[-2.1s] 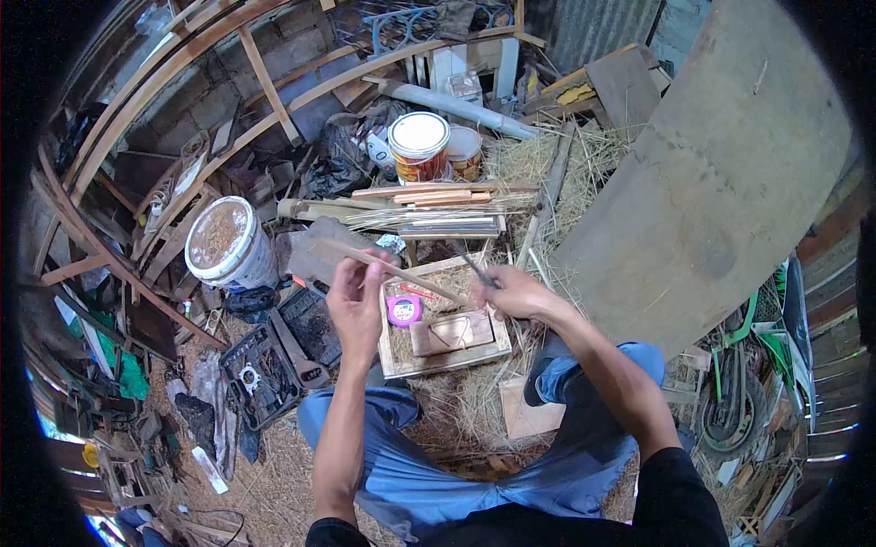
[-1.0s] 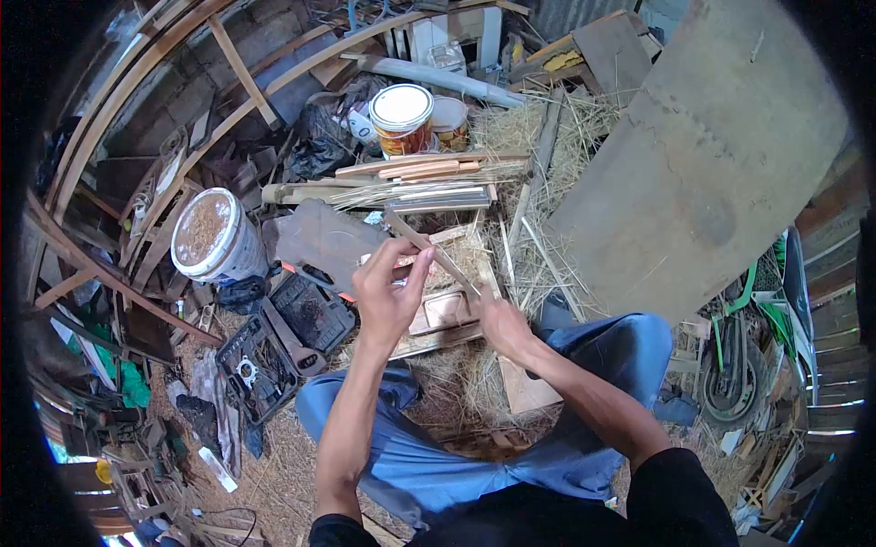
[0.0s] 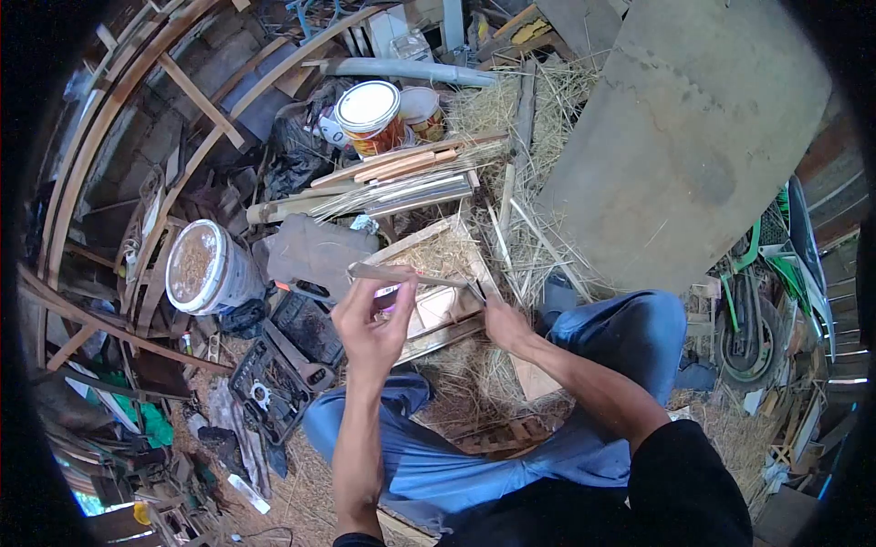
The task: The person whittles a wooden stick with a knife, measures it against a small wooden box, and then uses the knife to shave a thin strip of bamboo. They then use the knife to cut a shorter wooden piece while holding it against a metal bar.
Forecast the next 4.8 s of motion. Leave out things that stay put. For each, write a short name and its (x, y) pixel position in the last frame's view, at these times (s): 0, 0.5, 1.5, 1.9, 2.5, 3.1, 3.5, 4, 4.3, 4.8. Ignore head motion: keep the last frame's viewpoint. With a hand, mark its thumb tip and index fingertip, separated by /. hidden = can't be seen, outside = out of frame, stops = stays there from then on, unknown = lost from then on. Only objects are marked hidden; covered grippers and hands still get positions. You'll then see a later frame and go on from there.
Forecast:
knife with dark handle: (478, 291) (466, 289) (482, 293) (433, 282) (484, 289) (377, 237) (389, 280) (593, 134) (615, 147) (583, 155)
flat bamboo stick: (408, 278) (400, 279) (375, 267) (376, 272) (389, 269) (409, 289) (405, 301) (450, 212) (434, 213) (387, 218)
left hand: (410, 279)/(405, 266) (396, 279)/(391, 268) (361, 265)/(352, 255) (361, 268)/(353, 256) (379, 264)/(373, 257) (424, 297)/(410, 287) (418, 303)/(408, 290) (364, 278)/(360, 272) (322, 278)/(321, 264) (266, 274)/(266, 258)
right hand: (491, 305)/(491, 300) (475, 300)/(478, 297) (493, 307)/(491, 309) (457, 305)/(461, 300) (498, 311)/(496, 306) (405, 273)/(386, 252) (394, 322)/(389, 291) (574, 132)/(570, 131) (596, 136)/(594, 143) (563, 158)/(558, 153)

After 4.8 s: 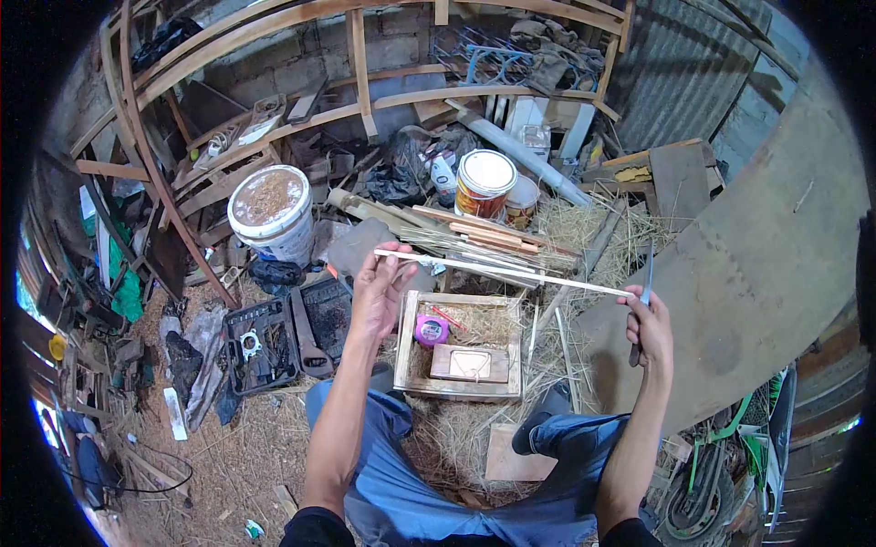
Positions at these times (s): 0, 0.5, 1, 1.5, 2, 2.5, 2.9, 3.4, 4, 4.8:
knife with dark handle: (645, 295) (645, 297) (642, 302) (675, 283) (621, 277) (536, 330) (509, 354) (513, 357) (511, 375) (511, 376)
flat bamboo stick: (506, 272) (511, 275) (510, 274) (556, 272) (497, 309) (488, 302) (478, 320) (482, 327) (477, 339) (474, 340)
left hand: (391, 255)/(395, 243) (389, 255)/(400, 243) (386, 255)/(405, 244) (445, 307)/(431, 267) (493, 325)/(492, 317) (508, 337)/(505, 333) (505, 349)/(505, 345) (507, 352)/(510, 347) (508, 357)/(511, 355) (508, 361)/(508, 358)
right hand: (631, 292)/(629, 287) (633, 295)/(629, 288) (632, 295)/(628, 300) (668, 272)/(661, 272) (609, 283)/(607, 272) (536, 342)/(537, 344) (510, 371)/(516, 370) (517, 374)/(514, 374) (516, 390)/(514, 388) (515, 392)/(514, 388)

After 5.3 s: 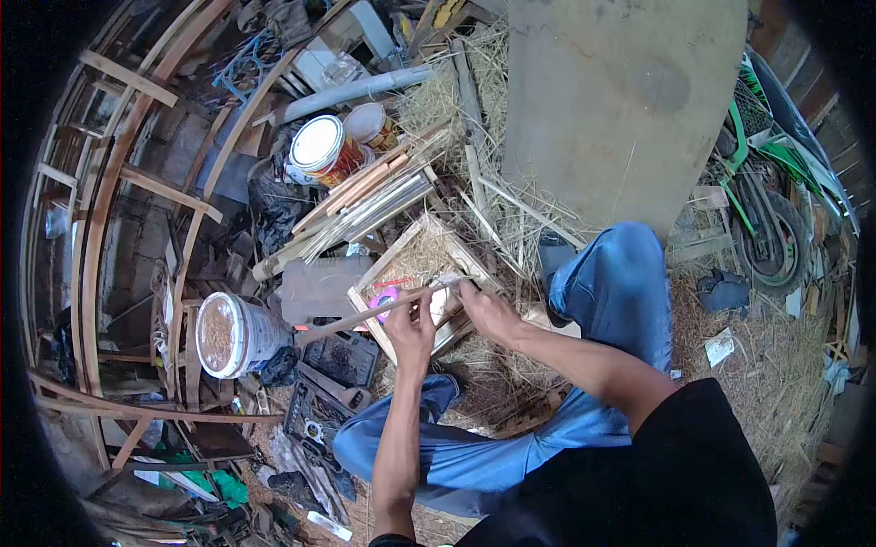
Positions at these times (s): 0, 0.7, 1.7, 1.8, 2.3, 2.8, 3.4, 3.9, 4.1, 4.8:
knife with dark handle: (458, 282) (414, 242) (287, 258) (283, 259) (297, 254) (302, 285) (303, 291) (304, 295) (309, 291) (332, 281)
flat bamboo stick: (383, 308) (338, 298) (311, 298) (316, 298) (315, 294) (318, 294) (318, 298) (321, 299) (323, 297) (339, 295)
left hand: (427, 291)/(425, 290) (328, 292)/(335, 290) (328, 303)/(310, 284) (328, 309)/(314, 286) (323, 307)/(307, 289) (325, 307)/(314, 288) (323, 315)/(316, 298) (326, 318)/(316, 299) (330, 318)/(318, 297) (347, 320)/(330, 292)
right hand: (469, 297)/(470, 292) (417, 273)/(409, 262) (303, 312)/(309, 298) (300, 309)/(306, 297) (313, 277)/(299, 267) (320, 308)/(308, 286) (322, 315)/(315, 297) (323, 320)/(313, 293) (328, 315)/(318, 287) (344, 308)/(338, 277)

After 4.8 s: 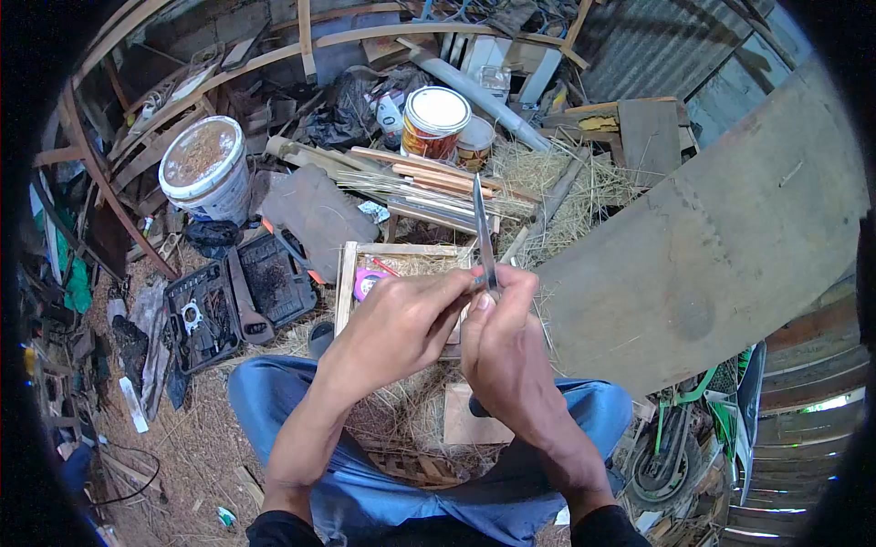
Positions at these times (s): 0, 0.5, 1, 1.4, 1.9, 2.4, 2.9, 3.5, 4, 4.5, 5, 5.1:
knife with dark handle: (489, 267) (496, 250) (480, 242) (483, 241) (473, 231) (484, 245) (468, 240) (448, 271) (441, 324) (434, 348) (448, 335) (468, 340)
flat bamboo stick: (479, 282) (485, 271) (474, 261) (478, 264) (471, 264) (472, 249) (456, 282) (465, 272) (428, 274) (426, 289) (378, 262) (387, 264)
thin bamboo strip: hidden hidden hidden hidden hidden hidden hidden hidden (466, 239) (462, 272) hidden hidden
left hand: (459, 306)/(472, 271) (460, 304)/(480, 261) (452, 291)/(469, 255) (464, 293)/(473, 261) (457, 284)/(466, 258) (467, 263)/(468, 241) (442, 243)/(440, 231) (461, 246)/(456, 235) (454, 275)/(447, 230) (458, 284)/(451, 298) (413, 229)/(431, 237) (419, 232)/(434, 233)
right hand: (479, 298)/(493, 268) (490, 287)/(506, 258) (482, 274)/(483, 229) (495, 281)/(493, 227) (479, 265)/(482, 225) (499, 291)/(499, 258) (490, 274)/(497, 254) (467, 321)/(472, 303) (442, 350)/(447, 335) (439, 357)/(443, 345) (458, 355)/(461, 349) (469, 354)/(472, 349)

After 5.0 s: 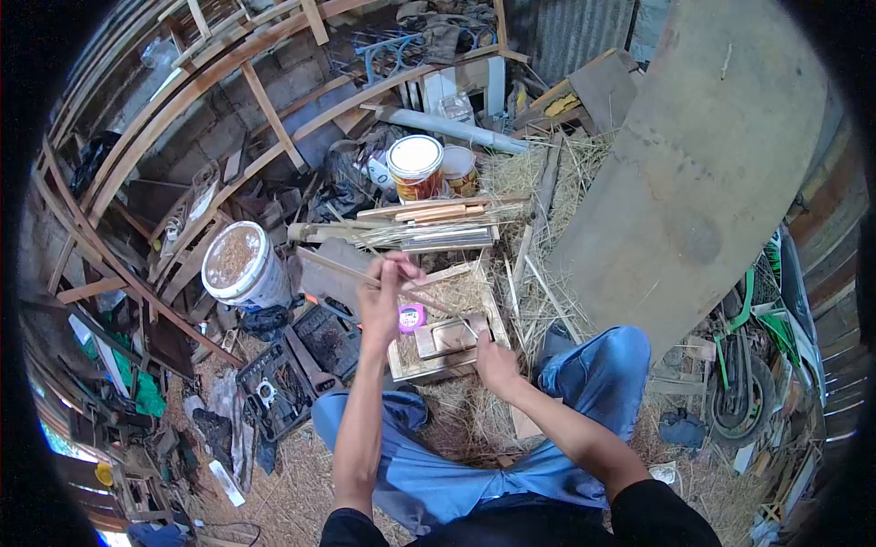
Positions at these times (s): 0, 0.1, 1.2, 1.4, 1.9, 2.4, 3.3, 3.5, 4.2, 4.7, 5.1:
knife with dark handle: (474, 332) (493, 332) (517, 330) (451, 283) (477, 274) (584, 233) (478, 235) (467, 262) (460, 253) (451, 264) (442, 271)
flat bamboo stick: (383, 286) (391, 286) (365, 291) (387, 286) (391, 288) (331, 316) (395, 287) (411, 281) (444, 280) stops
thin bamboo strip: hidden hidden (358, 277) (373, 265) (451, 258) (526, 252) (400, 268) stops
left hand: (398, 256)/(414, 258) (404, 257)/(418, 254) (337, 254)/(345, 248) (371, 249)/(381, 247) (374, 254)/(389, 256) (322, 298)/(326, 297) (371, 261)/(390, 253) (412, 272)/(416, 258) (447, 290)/(443, 275) (453, 297)/(443, 286) (448, 295)/(442, 284)
right hand: (486, 346)/(489, 341) (497, 343)/(499, 338) (517, 345)/(525, 348) (457, 306)/(461, 298) (477, 294)/(482, 293) (558, 220)/(560, 223) (479, 252)/(469, 252) (474, 272)/(459, 262) (466, 280)/(450, 256) (458, 293)/(445, 265) (451, 293)/(437, 264)

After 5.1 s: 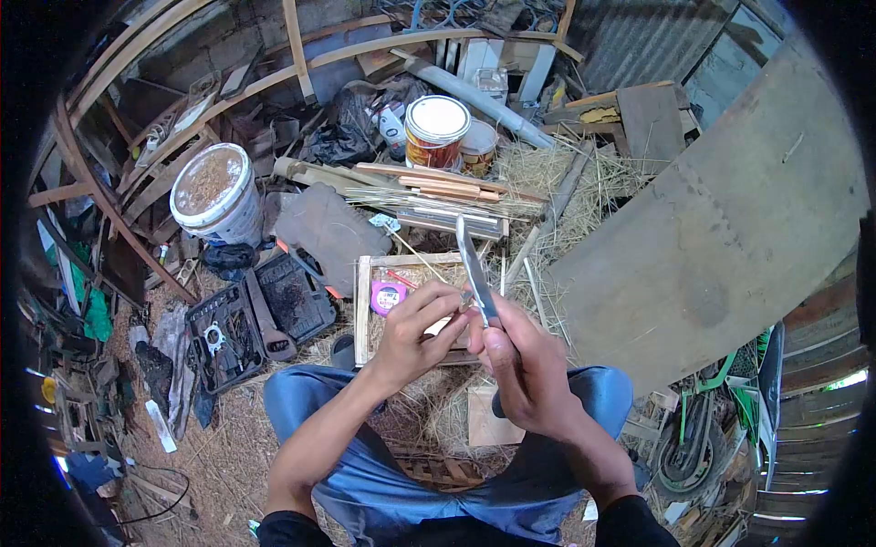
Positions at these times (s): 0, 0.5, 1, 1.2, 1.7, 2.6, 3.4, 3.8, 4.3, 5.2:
knife with dark handle: (483, 294) (488, 284) (489, 289) (487, 289) (494, 296) (484, 311) (470, 298) (484, 275) (487, 278) (474, 253)
flat bamboo stick: (467, 301) (477, 305) (479, 310) (478, 311) (483, 312) (478, 329) (470, 322) (474, 296) (478, 300) (472, 280)
left hand: (467, 313)/(464, 299) (466, 313)/(463, 300) (466, 319)/(472, 302) (467, 320)/(471, 303) (468, 319)/(476, 300) (458, 342)/(473, 312) (462, 338)/(470, 306) (470, 319)/(466, 297) (464, 313)/(478, 275) (462, 303)/(471, 275)
right hand: (491, 330)/(478, 281) (492, 327)/(481, 283) (503, 326)/(482, 287) (501, 327)/(484, 286) (491, 331)/(488, 285) (475, 344)/(475, 312) (474, 330)/(483, 302) (473, 309)/(469, 283) (484, 312)/(485, 278) (473, 288)/(485, 252)

